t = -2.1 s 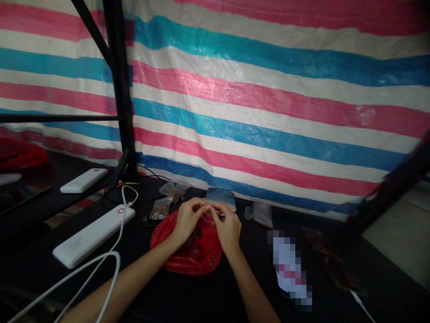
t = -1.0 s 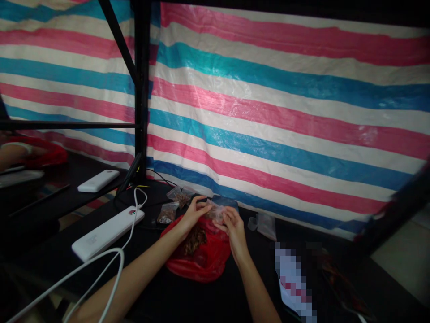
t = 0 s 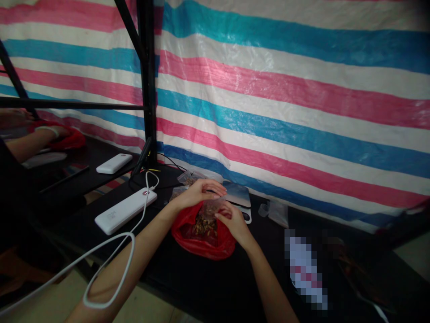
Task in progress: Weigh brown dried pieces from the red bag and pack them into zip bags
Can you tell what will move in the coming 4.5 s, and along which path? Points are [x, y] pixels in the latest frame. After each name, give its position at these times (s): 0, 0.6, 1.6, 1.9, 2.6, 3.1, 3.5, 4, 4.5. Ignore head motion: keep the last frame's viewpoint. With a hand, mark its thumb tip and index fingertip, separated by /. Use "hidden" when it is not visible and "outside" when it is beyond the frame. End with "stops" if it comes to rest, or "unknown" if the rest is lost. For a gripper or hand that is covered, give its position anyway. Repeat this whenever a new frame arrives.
small clear zip bag: [213, 207] [215, 203] [217, 202] [216, 200] stops
left hand: [221, 198]/[227, 190] [217, 201]/[220, 189] [214, 200]/[212, 198] [212, 195]/[209, 195] [211, 197]/[211, 196] [212, 194]/[209, 194] stops
right hand: [215, 213]/[215, 204] [216, 211]/[214, 203] [216, 209]/[214, 204] [219, 213]/[219, 205] [224, 225]/[225, 224] [218, 218]/[216, 215] [226, 221]/[226, 219] [227, 214]/[223, 216] [248, 214]/[241, 218]

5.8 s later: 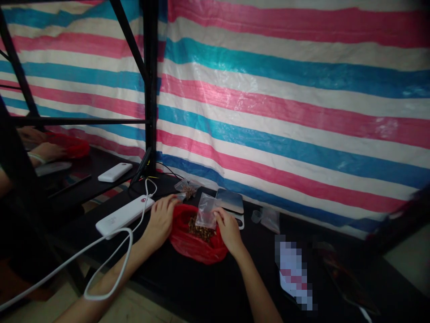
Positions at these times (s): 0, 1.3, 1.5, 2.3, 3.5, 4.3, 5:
small clear zip bag: [208, 211] [215, 199] [206, 205] [208, 223] [210, 212] [203, 224] [205, 229]
left hand: [171, 214]/[180, 204] [206, 207]/[206, 205] [204, 202]/[206, 206] [208, 212]/[208, 217] [205, 219]/[202, 219] [199, 211]/[199, 214] [205, 214]/[203, 216]
right hand: [216, 213]/[211, 213] [217, 212]/[215, 216] [212, 216]/[211, 220] [223, 206]/[218, 210] [214, 222]/[214, 224] [217, 218]/[212, 219] [218, 217]/[214, 219]

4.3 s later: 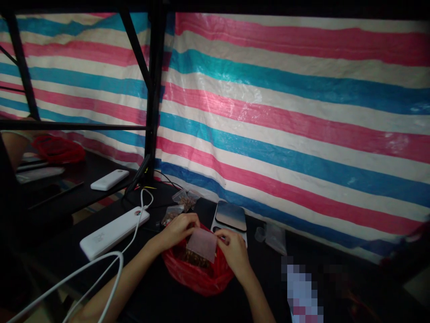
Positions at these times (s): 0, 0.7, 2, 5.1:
small clear zip bag: [202, 244] [204, 250] [206, 248] [184, 203]
left hand: [197, 229]/[198, 232] [204, 232]/[202, 234] [206, 240]/[207, 239] [183, 195]/[180, 198]
right hand: [217, 237]/[212, 238] [219, 236]/[214, 237] [216, 239]/[210, 239] outside

